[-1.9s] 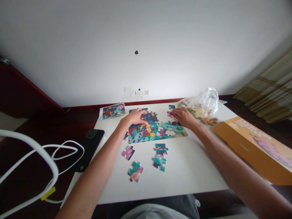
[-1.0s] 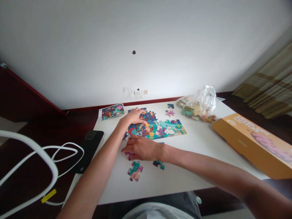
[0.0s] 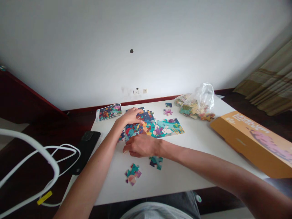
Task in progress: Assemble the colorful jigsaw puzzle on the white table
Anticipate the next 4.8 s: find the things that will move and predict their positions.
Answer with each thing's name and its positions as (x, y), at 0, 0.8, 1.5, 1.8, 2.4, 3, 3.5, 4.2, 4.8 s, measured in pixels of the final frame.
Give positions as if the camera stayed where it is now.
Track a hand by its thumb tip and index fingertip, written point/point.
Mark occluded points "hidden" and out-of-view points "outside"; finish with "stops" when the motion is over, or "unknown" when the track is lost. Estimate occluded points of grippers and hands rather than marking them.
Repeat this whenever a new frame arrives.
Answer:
pink and purple puzzle piece: (126, 152) (169, 107) (171, 111) (170, 112) (169, 112) (170, 112) (169, 112) (163, 114) (164, 112)
pink puzzle piece: (168, 112) (168, 112) (164, 112) (163, 112) (162, 112) (163, 113) (163, 112) (156, 113) (157, 113)
left hand: (143, 123)/(143, 112) (149, 119)/(147, 111) (161, 123)/(164, 114) (161, 123)/(164, 115) (161, 123)/(164, 116) (161, 123)/(164, 116) (161, 123)/(164, 117) (158, 114)/(158, 105) (158, 114)/(157, 112)
right hand: (131, 150)/(125, 153) (169, 109)/(166, 108) (169, 113)/(168, 110) (171, 113)/(168, 111) (171, 112)/(169, 112) (171, 113)/(168, 111) (171, 113)/(170, 107) (164, 115)/(165, 113) (163, 112)/(163, 112)

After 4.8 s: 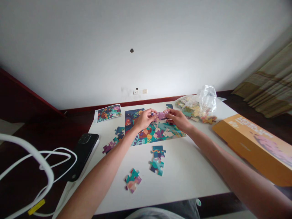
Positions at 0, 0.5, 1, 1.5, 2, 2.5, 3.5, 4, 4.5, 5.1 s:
pink and purple puzzle piece: (164, 114) (164, 114) (164, 113) (168, 114) (162, 114) (161, 117) (172, 114) (173, 114) (170, 116) (167, 114)
pink puzzle piece: (158, 116) (158, 115) (156, 116) (155, 115) (157, 116) (156, 117) (165, 114) (165, 114) (165, 116) (163, 114)
left hand: (159, 116)/(157, 114) (159, 115)/(157, 114) (158, 115)/(156, 113) (157, 115)/(156, 112) (158, 117)/(157, 114) (160, 119)/(158, 115) (157, 119)/(159, 114) (161, 124)/(166, 119) (161, 125)/(166, 120) (162, 122)/(165, 117)
right hand: (164, 115)/(164, 115) (164, 114)/(164, 114) (166, 111)/(166, 113) (168, 112)/(166, 110) (162, 115)/(161, 113) (162, 114)/(162, 113) (173, 115)/(170, 113) (172, 116)/(171, 113) (170, 117)/(172, 116) (169, 117)/(166, 115)

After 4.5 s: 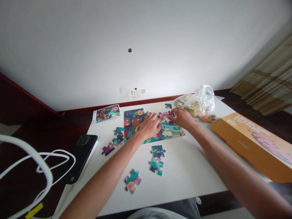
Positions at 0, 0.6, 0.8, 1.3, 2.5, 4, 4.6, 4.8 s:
dark purple puzzle piece: (108, 148) (108, 148) (108, 148) hidden (166, 114) (172, 116) stops
left hand: (160, 124)/(165, 119) (161, 121)/(164, 117) (158, 121)/(161, 114) (112, 152)/(115, 134) (166, 117)/(170, 104) (160, 118)/(165, 113) stops
right hand: (169, 116)/(170, 115) (167, 116)/(165, 114) (167, 116)/(164, 114) (168, 115)/(164, 113) (167, 113)/(165, 108) (173, 116)/(171, 113) (174, 118)/(171, 113) (174, 118)/(171, 111)

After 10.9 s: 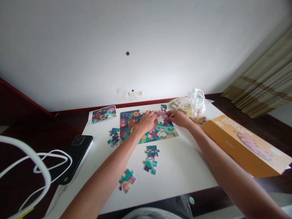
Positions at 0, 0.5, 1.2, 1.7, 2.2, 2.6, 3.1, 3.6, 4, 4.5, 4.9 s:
navy and teal puzzle piece: (113, 141) (113, 141) (113, 141) (113, 141) (113, 141) (113, 141) (113, 141) (113, 141) (113, 141) (113, 141) (108, 149)
left hand: (157, 119)/(160, 114) (157, 119)/(160, 115) (156, 119)/(161, 114) (156, 119)/(162, 116) (156, 119)/(162, 116) (154, 115)/(157, 112) (124, 111)/(125, 108) (123, 111)/(126, 106) (123, 112)/(127, 107) (124, 112)/(127, 106) (127, 113)/(129, 107)
right hand: (167, 118)/(165, 114) (167, 118)/(167, 116) (167, 118)/(166, 116) (167, 118)/(166, 116) (167, 118)/(165, 116) (167, 117)/(165, 117) (165, 118)/(165, 117) (161, 117)/(160, 115) (126, 142)/(122, 140) (109, 167)/(107, 161) (112, 171)/(110, 159)

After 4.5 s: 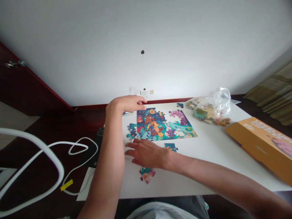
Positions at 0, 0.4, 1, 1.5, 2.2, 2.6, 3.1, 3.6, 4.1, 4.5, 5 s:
teal and peach puzzle piece: (147, 174) (147, 174) (154, 147) (159, 128) (181, 114) (184, 117) (180, 114) (179, 112) (176, 113) (179, 112) (177, 114)
navy and teal puzzle piece: (131, 136) (128, 143) stops
left hand: (146, 108)/(147, 103) (148, 110)/(149, 104) (152, 113)/(152, 109) (151, 114)/(152, 109) (161, 125)/(163, 119) (176, 125)/(174, 112) (178, 123)/(176, 109) stops
right hand: (131, 159)/(128, 152) (133, 163)/(130, 151) (142, 170)/(142, 170) (161, 138)/(161, 135) (183, 119)/(179, 117) (184, 117)/(181, 116) (180, 117)/(177, 112) (182, 117)/(176, 114) (180, 115)/(174, 114) (183, 117)/(177, 115) (181, 117)/(176, 117)

